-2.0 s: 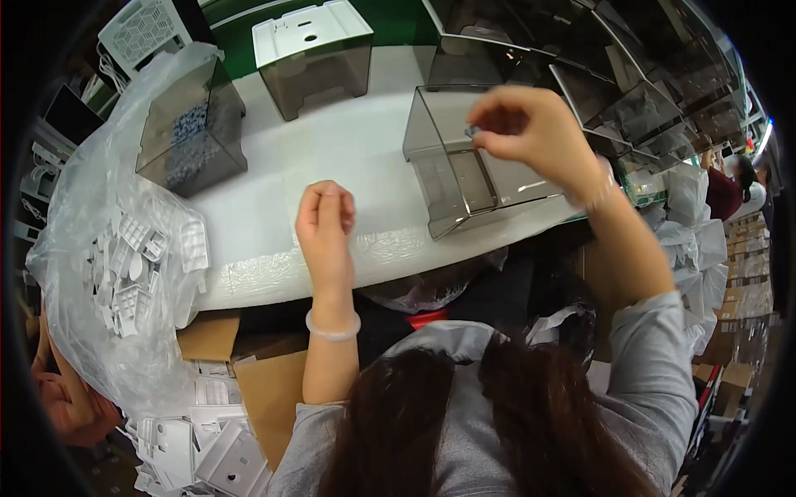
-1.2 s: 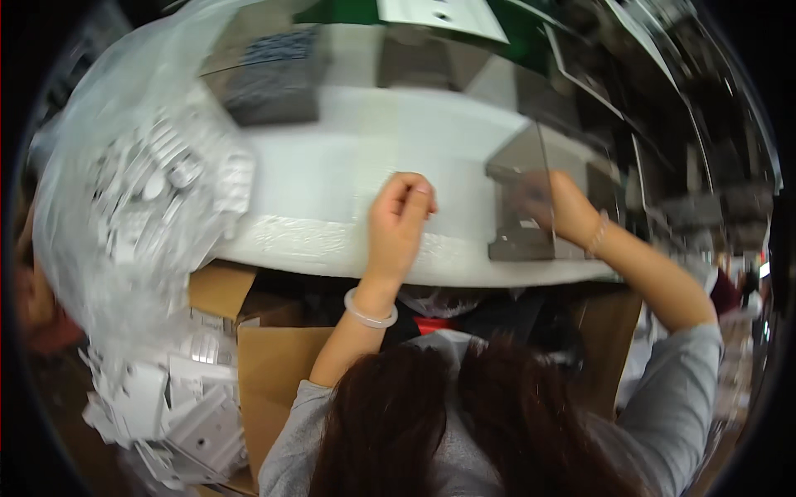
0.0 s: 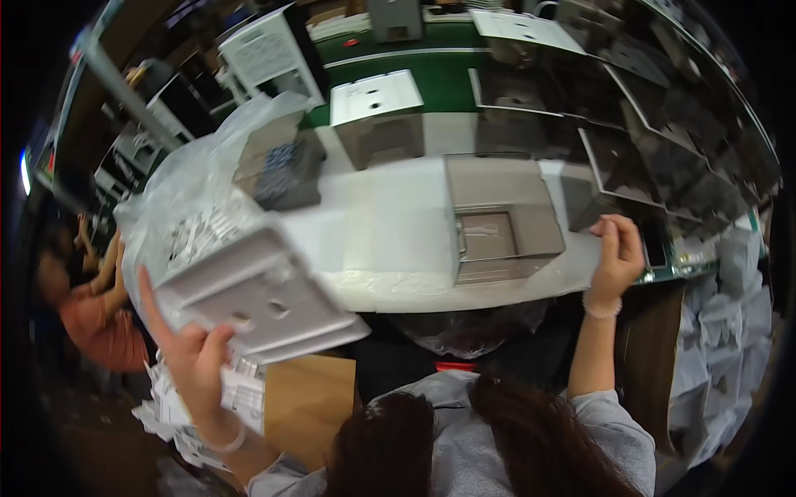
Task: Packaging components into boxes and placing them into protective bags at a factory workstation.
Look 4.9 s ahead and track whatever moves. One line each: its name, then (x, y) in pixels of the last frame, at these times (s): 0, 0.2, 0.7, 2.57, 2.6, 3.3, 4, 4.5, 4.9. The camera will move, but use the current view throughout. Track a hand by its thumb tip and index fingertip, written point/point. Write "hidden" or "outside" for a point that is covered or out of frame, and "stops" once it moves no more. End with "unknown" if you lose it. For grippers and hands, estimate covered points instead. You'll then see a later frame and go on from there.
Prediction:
white plastic tank lid: (259, 296) (401, 220) (455, 206) (516, 188) stops
smoky tank with white lid: (378, 121) (378, 121) (378, 121) (378, 121) (378, 121) (392, 130) (330, 99) (338, 90) (330, 73)
left hand: (223, 328)/(159, 276) (330, 189)/(336, 171) (401, 175)/(412, 172) (385, 176)/(384, 170) (387, 184)/(388, 178) (393, 193)/(405, 187) (382, 235)/(397, 231) (380, 296)/(398, 292) (378, 305)/(394, 300)
right hand: (606, 221)/(600, 217) (557, 225)/(557, 222) (534, 234)/(534, 231) (604, 267)/(597, 265) (597, 279)/(589, 277) (421, 159)/(437, 109) (358, 120)/(376, 83) (369, 93)/(395, 82) (342, 124)/(354, 128)

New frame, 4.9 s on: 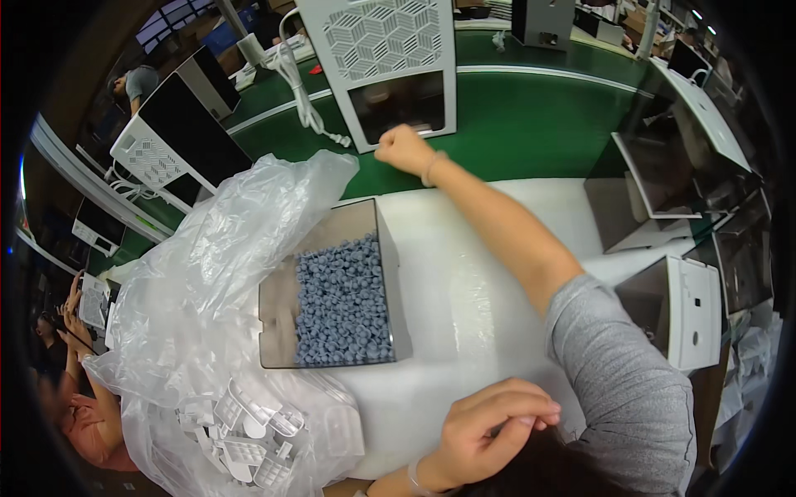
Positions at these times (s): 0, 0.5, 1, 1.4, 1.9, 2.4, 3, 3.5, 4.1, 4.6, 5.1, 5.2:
smoky transparent tank: (653, 308) (653, 308) (622, 290) (511, 236) (341, 190) (279, 212) (331, 190) (411, 216) stops
white plastic tank lid: (694, 313) (694, 313) (664, 256) (520, 184) (326, 142) (257, 176) (301, 145) (385, 159) stops
smoky transparent tank: hidden hidden hidden hidden hidden hidden (733, 388) (457, 302) (523, 261) (568, 258) (563, 258) (557, 268)
white protective plastic bag: hidden hidden hidden hidden hidden (751, 325) (734, 383) (466, 310) (529, 264) (580, 193) (584, 186) (572, 226)
left hand: (530, 413)/(553, 408) (474, 376)/(487, 360) (485, 279)/(459, 199) (366, 216)/(348, 176) (291, 203)/(252, 170) (251, 231)/(216, 213) (291, 203)/(261, 180) (412, 316)/(426, 261) (461, 235)/(451, 227) (447, 95)/(435, 119) (445, 87)/(425, 112) (441, 83)/(424, 111)
right hand: (378, 147)/(394, 152) (287, 315)/(341, 284) (712, 348)/(721, 356) (688, 365)/(684, 373) (733, 349)/(738, 349) (742, 309)/(742, 305) unknown

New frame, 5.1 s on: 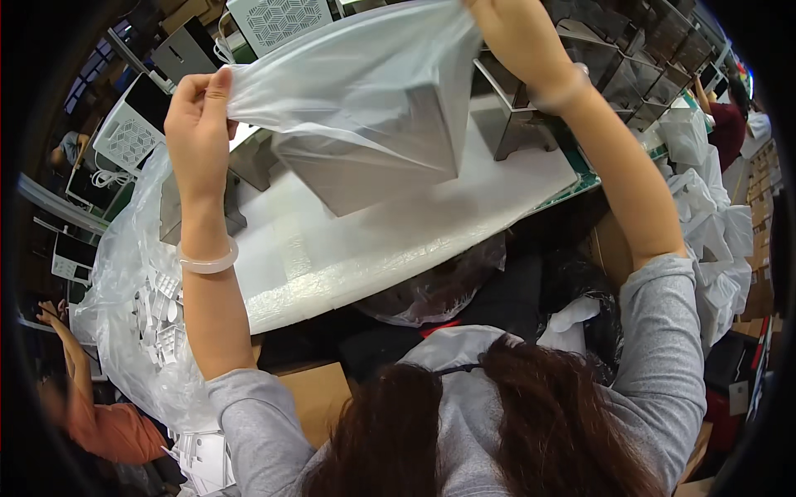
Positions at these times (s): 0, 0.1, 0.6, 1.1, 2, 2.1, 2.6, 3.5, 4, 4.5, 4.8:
smoky transparent tank: (371, 143) (373, 153) (387, 135) (367, 198) (293, 153) (262, 175) (269, 179) (473, 157) stops
white protective plastic bag: (361, 87) (367, 117) (368, 92) (390, 141) (649, 322) (620, 366) (550, 355) (580, 341) hidden hidden hidden
small blue plug: hidden hidden hidden hidden hidden hidden hidden hidden hidden (210, 182) (443, 218)
left hand: (248, 72)/(248, 89) (243, 72)/(246, 89) (262, 41)/(276, 43) (287, 228)/(291, 203) (216, 201)/(224, 191) (217, 193)/(217, 184) (213, 214)/(211, 206) (219, 165)/(220, 155) (235, 207)/(228, 203) (212, 181)/(207, 180) (427, 209)/(423, 184)
right hand: (453, 10)/outside (448, 21)/(440, 5) (395, 37)/(386, 28) (458, 75)/(446, 76) (683, 364)/(675, 358) (648, 403)/(641, 400) (551, 290)/(545, 285) (592, 333)/(590, 333) (541, 197)/(537, 192) (514, 205)/(507, 202) (465, 225)/(452, 203)

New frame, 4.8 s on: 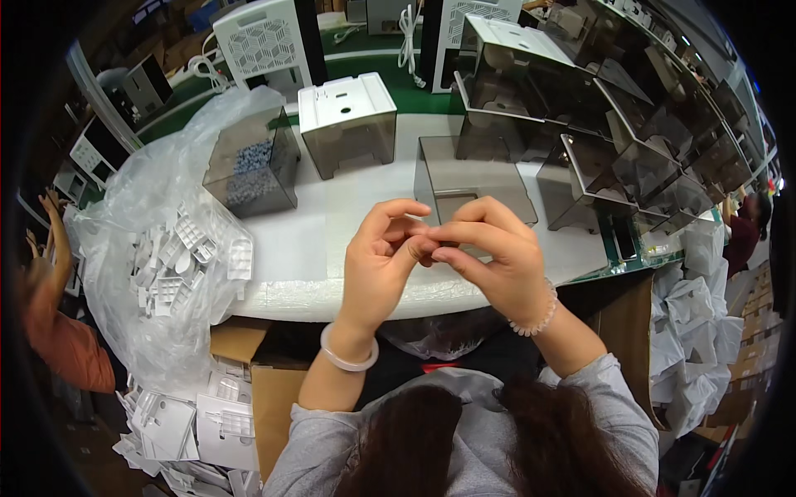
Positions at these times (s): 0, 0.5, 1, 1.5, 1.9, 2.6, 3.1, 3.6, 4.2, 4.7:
small blue plug: (429, 241) (487, 174) hidden hidden hidden hidden hidden hidden hidden hidden
white plastic tank lid: hidden hidden hidden (244, 457) (244, 457) (260, 348) (465, 292) (425, 190) (438, 197) (438, 197)
left hand: (419, 230)/(421, 207) (379, 232)/(384, 220) (403, 244)/(407, 233) (439, 220)/(440, 208) (253, 312)/(250, 301) (237, 385)/(214, 375) (413, 332)/(440, 319) (369, 201)/(401, 191) (342, 179)/(398, 178) (356, 164)/(326, 117)
right hand: (446, 253)/(439, 228) (494, 188)/(490, 177) (496, 212)/(494, 203) (522, 192)/(524, 190) (503, 144)/(499, 141) (376, 356)/(361, 250) (485, 278)/(439, 166) (531, 253)/(531, 248) (531, 260)/(528, 256) (540, 265)/(535, 264)

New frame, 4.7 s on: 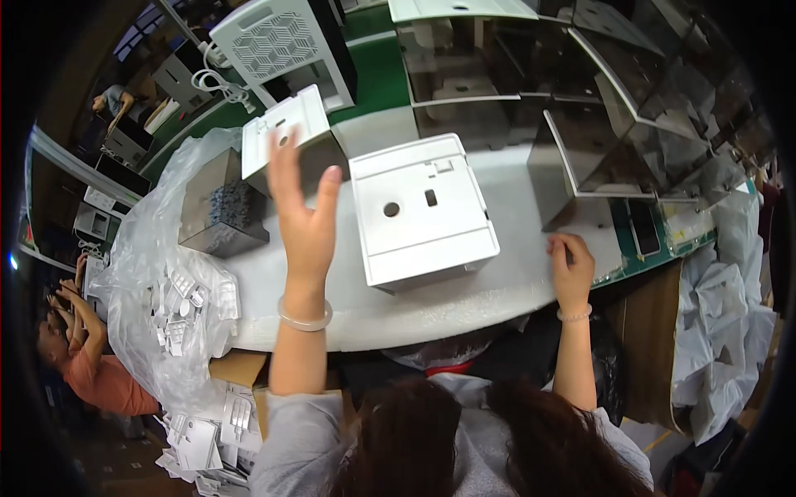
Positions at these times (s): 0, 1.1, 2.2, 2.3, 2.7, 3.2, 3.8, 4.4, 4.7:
smoky transparent tank: (302, 158) (307, 102) hidden hidden hidden (318, 89) (318, 89) hidden hidden
smoky transparent tank: (425, 236) (425, 236) (339, 224) (346, 224) (293, 164) stops
white plastic tank lid: (423, 210) (423, 210) (314, 191) (321, 191) (271, 135) stops
smoky transparent tank: hidden hidden (703, 275) (702, 278) (715, 263) (475, 323) (419, 231) (421, 247) (421, 247)
white protective plastic bag: hidden hidden (705, 274) (703, 277) (716, 260) (476, 317) (416, 234) (372, 149) (374, 250)
left hand: (345, 177)/(304, 137) (329, 96)/(267, 90) (308, 131)/(309, 132) (305, 138)/(304, 144) (232, 129)/(235, 133) (312, 230)/(334, 214) (400, 310)/(416, 267) (213, 72)/(216, 40) (386, 231)/(302, 54)
right hand: (560, 240)/(555, 240) (575, 280)/(573, 279) (674, 242)/(676, 240) (673, 241)/(675, 240) (743, 283)/(746, 273) (535, 232)/(518, 218) (443, 128)/(437, 109) outside (329, 168)/outside

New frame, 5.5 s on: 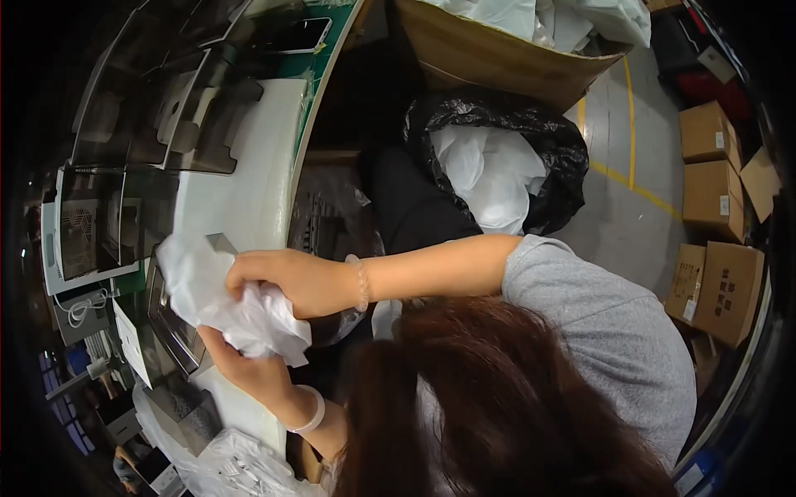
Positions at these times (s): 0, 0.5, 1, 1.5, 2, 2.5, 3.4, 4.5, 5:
smoky transparent tank: (193, 311) (193, 311) (193, 311) (193, 311) (193, 311) (193, 311) (258, 252) (242, 253) (242, 253)
white protective plastic bag: (236, 302) (517, 177) (465, 181) hidden hidden hidden hidden hidden hidden
black trash bag: (498, 162) (498, 162) (498, 162) (455, 176) (498, 169) (485, 152) (458, 147) hidden hidden
small blue plug: hidden hidden hidden hidden hidden hidden hidden (183, 406) (250, 356)
left hand: (260, 309)/(218, 303) (267, 437)/(263, 436) (415, 200)/(394, 170) (322, 148)/(295, 127) (413, 159)/(405, 116) (367, 213)/(364, 185) (278, 308)/(255, 305) (187, 401)/(185, 401) (262, 351)/(238, 374)
right hand: (270, 319)/(243, 300) (515, 168)/(513, 166) (517, 197)/(512, 189) (531, 246)/(545, 251) (706, 110)/(704, 100) (671, 133)/(681, 121) (387, 232)/(318, 160) (286, 189)/(245, 182) (265, 346)/(238, 362)

